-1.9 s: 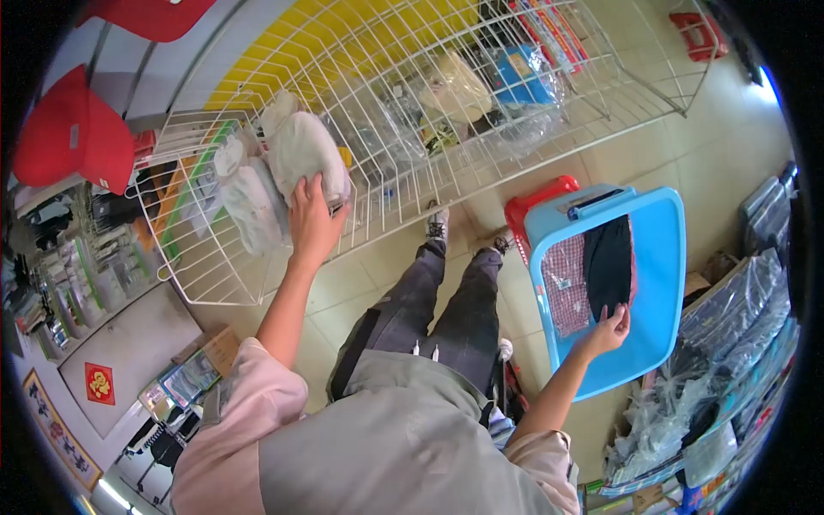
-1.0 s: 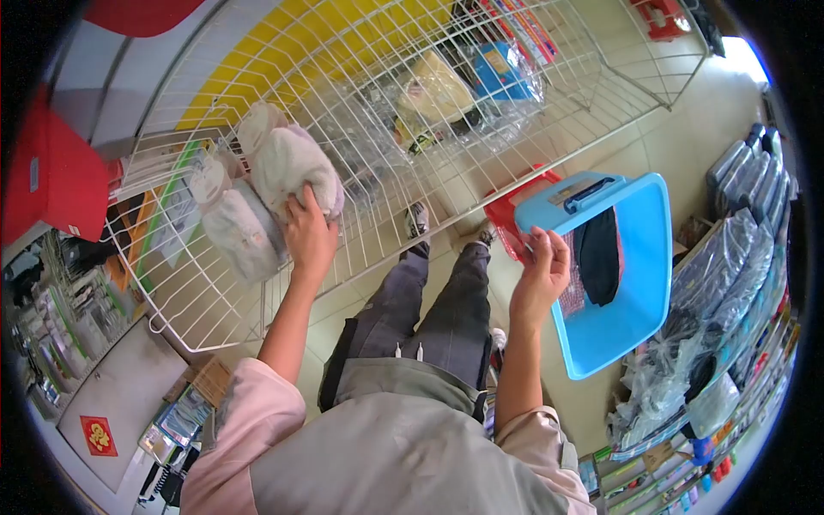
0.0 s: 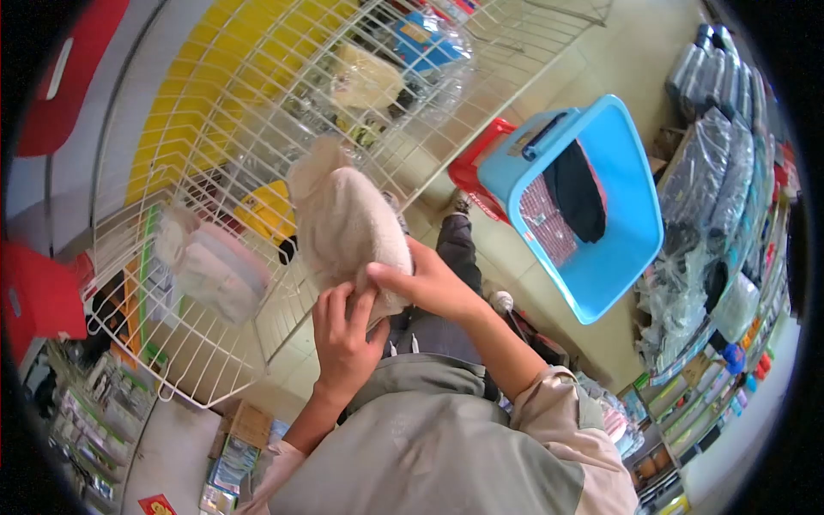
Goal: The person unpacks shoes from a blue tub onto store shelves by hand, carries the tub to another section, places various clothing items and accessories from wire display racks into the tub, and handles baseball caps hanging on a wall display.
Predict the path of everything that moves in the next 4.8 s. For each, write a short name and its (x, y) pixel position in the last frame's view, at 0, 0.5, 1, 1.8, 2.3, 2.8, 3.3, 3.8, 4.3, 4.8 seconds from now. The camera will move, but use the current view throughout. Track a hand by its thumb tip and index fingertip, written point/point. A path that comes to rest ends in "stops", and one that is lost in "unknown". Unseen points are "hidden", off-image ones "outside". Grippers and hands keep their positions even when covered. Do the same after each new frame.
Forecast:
cream fluffy sleeve covers: (348, 232) (386, 265) (447, 313) (617, 249) (637, 237) (596, 163) (587, 150) (586, 153) (586, 153) hidden
lilac fluffy sleeve covers: (338, 215) (386, 206) (389, 228) (505, 226) (588, 212) (586, 209) (582, 212) (578, 214) (584, 229) (562, 153)
left hand: (378, 321)/(371, 284) (322, 290)/(294, 259) (296, 293)/(315, 260) (548, 260)/(527, 234) (600, 214)/(588, 201) (599, 215)/(584, 202) unknown
right hand: (372, 269)/(373, 251) (400, 313)/(382, 263) (474, 341)/(436, 294) (596, 259)/(594, 228) (632, 246)/(617, 231) (574, 170)/(570, 159) (562, 149)/(556, 142) (603, 212)/(563, 206) (597, 239)/(586, 220) (556, 144)/(544, 143)

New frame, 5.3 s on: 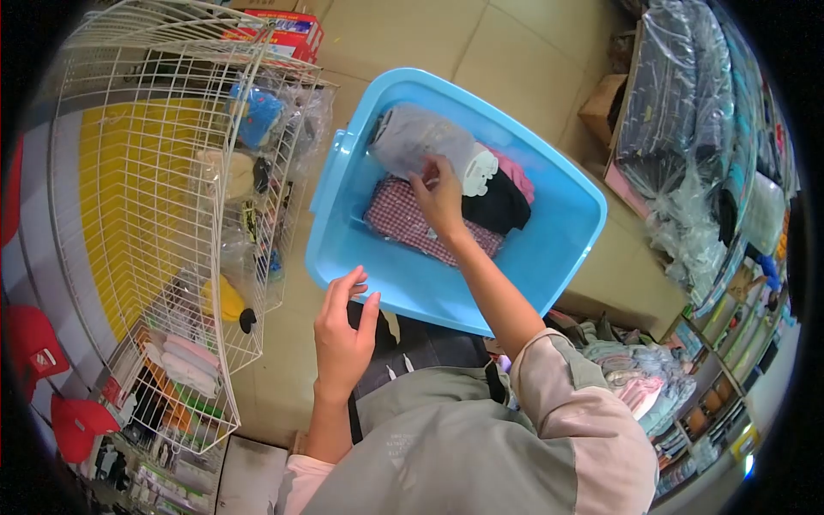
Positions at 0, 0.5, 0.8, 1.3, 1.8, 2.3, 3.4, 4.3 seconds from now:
lilac fluffy sleeve covers: (425, 145) (432, 146) (422, 163) (422, 163) (422, 163) (422, 163) (422, 163) hidden
white fluffy sleeve covers: (185, 373) (185, 373) (185, 373) (185, 373) (177, 369) (165, 393) (439, 158) (433, 146)
left hand: (372, 295)/(361, 270) (378, 305)/(366, 281) (335, 335)/(321, 314) (189, 395)/(178, 392) (207, 376)/(188, 376) (183, 418)/(173, 413) (310, 358)/(299, 338) (411, 287)/(408, 265)
right hand: (415, 177)/(424, 161) (389, 159)/(394, 127) (394, 203)/(406, 177) (243, 336)/(238, 323) (224, 360)/(218, 355) (197, 421)/(187, 396) (430, 164)/(430, 145) (386, 154)/(391, 123)

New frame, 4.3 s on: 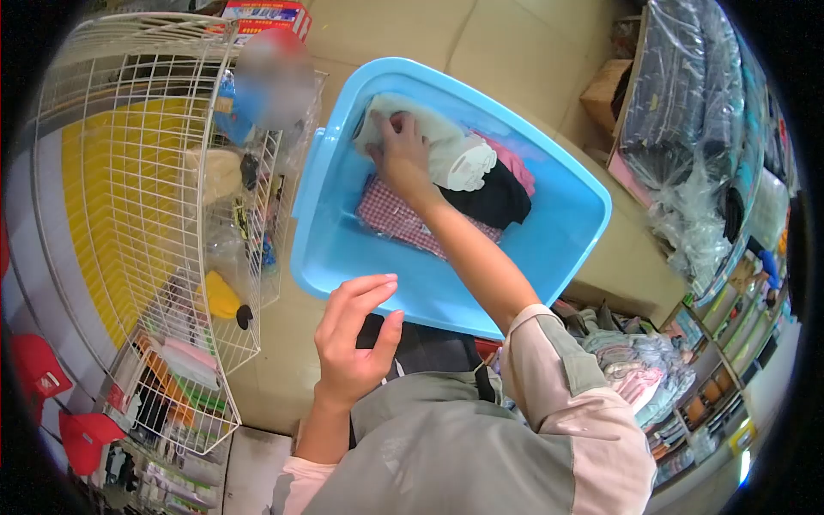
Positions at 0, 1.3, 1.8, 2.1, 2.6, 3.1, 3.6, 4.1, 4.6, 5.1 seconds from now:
gray-blue fluffy sleeve covers: (189, 366) (180, 364) (179, 362) (178, 380) (303, 391) (407, 300) (369, 210) (369, 212) (382, 214) (382, 214)
left hand: (396, 309)/(391, 287) (208, 365)/(186, 366) (206, 372)/(188, 363) (189, 394)/(178, 386) (275, 416)/(272, 414) (356, 331)/(312, 290) (358, 310)/(329, 278) (353, 328)/(332, 300) (216, 399)/(206, 393) (217, 365)/(198, 365)
right hand: (374, 150)/(378, 117) (198, 358)/(191, 349) (198, 368)/(191, 361) (206, 371)/(205, 361) (338, 358)/(316, 348) (426, 300)/(404, 272) (390, 201)/(383, 177) (362, 246)/(349, 220) (353, 232)/(358, 215) (245, 321)/(248, 304)

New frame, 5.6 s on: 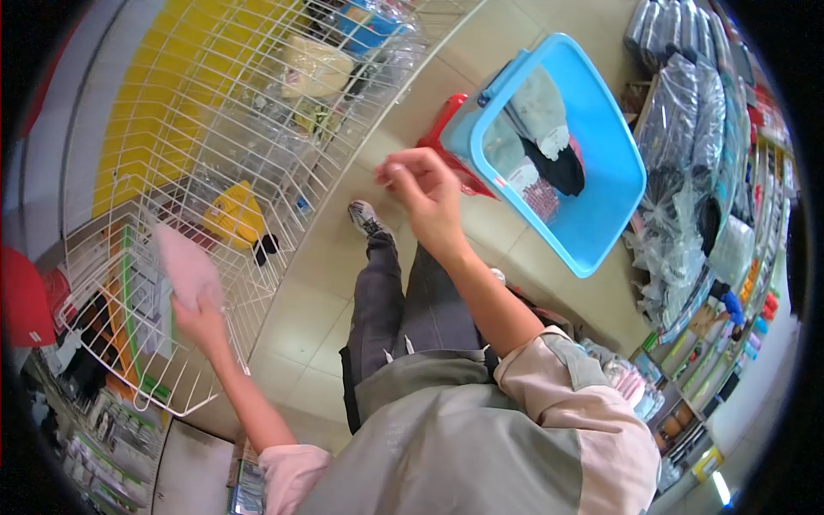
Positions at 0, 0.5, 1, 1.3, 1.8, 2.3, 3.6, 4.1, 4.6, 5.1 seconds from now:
pink fluffy sleeve covers: (188, 268) (482, 231) (553, 176) (499, 144) (513, 132) (508, 146) stops
left hand: (198, 294)/(177, 285) (437, 251)/(455, 224) (530, 180)/(559, 167) (567, 162)/(576, 142) (582, 158)/(581, 139) (586, 224)/(581, 199) (260, 436)/(246, 426) (206, 373)/(187, 361) (205, 308)/(194, 293) (230, 263)/(208, 240)
right hand: (392, 168)/(389, 161) (530, 181)/(464, 166) (564, 179)/(557, 163) (517, 145)/(513, 133) (527, 143)/(532, 124) (515, 160)/(516, 138) unknown

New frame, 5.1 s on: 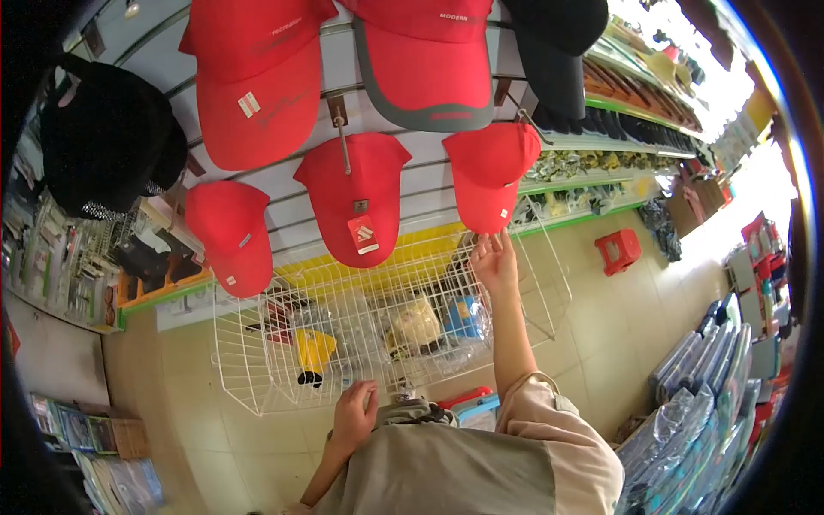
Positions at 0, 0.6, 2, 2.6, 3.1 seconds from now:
red cap with small emblem: (491, 173) (513, 217) (278, 351) (261, 351) (269, 346)
red cap with hang tag: (354, 196) (354, 196) (354, 196) (353, 195) (354, 221)
left hand: (376, 393)/(375, 384) (396, 396)/(395, 389) (286, 383)/(297, 373) (266, 383)/(274, 372) (275, 380)/(280, 367)
right hand: (505, 228)/(492, 228) (516, 278)/(508, 272) (352, 405)/(344, 409) (383, 263)/(375, 261) (394, 291)/(385, 291)

